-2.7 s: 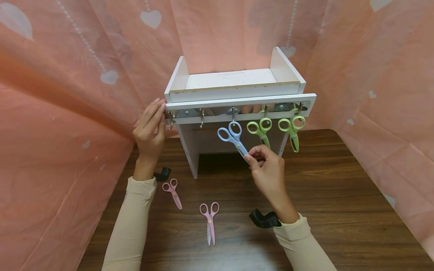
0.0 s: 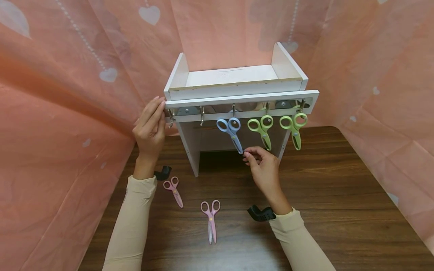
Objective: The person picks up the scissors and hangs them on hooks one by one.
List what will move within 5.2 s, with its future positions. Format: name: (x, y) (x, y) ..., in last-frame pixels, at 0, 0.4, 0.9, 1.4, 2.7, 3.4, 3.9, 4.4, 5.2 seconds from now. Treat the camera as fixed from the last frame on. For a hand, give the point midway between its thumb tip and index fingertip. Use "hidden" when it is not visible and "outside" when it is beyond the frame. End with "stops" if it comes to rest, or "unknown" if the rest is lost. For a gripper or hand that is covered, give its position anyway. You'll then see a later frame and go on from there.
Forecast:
right hand: (248, 152) (248, 153) (250, 153) (257, 149) (298, 114) (311, 97) (310, 92) stops

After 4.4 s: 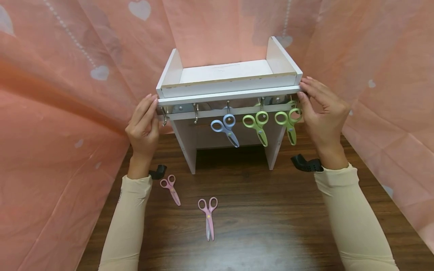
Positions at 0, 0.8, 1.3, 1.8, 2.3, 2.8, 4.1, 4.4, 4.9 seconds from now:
left hand: (160, 104) (160, 104) (160, 105) (161, 105) (158, 110) (162, 128) (174, 164) (174, 171) (173, 180)

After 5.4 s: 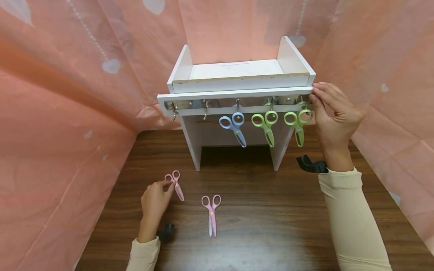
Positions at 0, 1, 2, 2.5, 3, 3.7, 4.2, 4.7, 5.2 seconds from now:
small pink scissors: (176, 184) (176, 184) (175, 184) (178, 184) (179, 184) (181, 182) (187, 183) (188, 177) (190, 174)
left hand: (178, 182) (181, 197) (180, 199) (179, 199) (179, 201) (181, 199) (184, 198) (186, 192) (190, 189)

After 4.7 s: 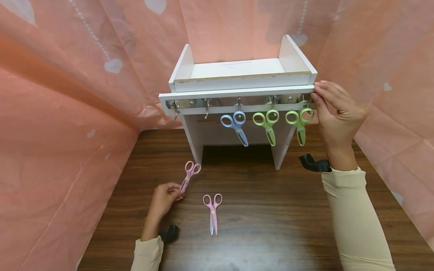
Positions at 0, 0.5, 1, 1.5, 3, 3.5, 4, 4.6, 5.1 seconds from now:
small pink scissors: (189, 176) (191, 173) (194, 169) (192, 165) (195, 152) (196, 149) (198, 144) (199, 140) (200, 138)
left hand: (187, 191) (191, 188) (194, 184) (195, 180) (200, 167) (202, 164) (205, 160) (207, 157) (208, 154)

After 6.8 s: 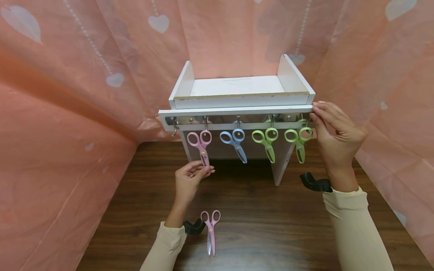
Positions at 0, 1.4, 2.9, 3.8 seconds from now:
left hand: (212, 165) (217, 168) (215, 187) (215, 198)

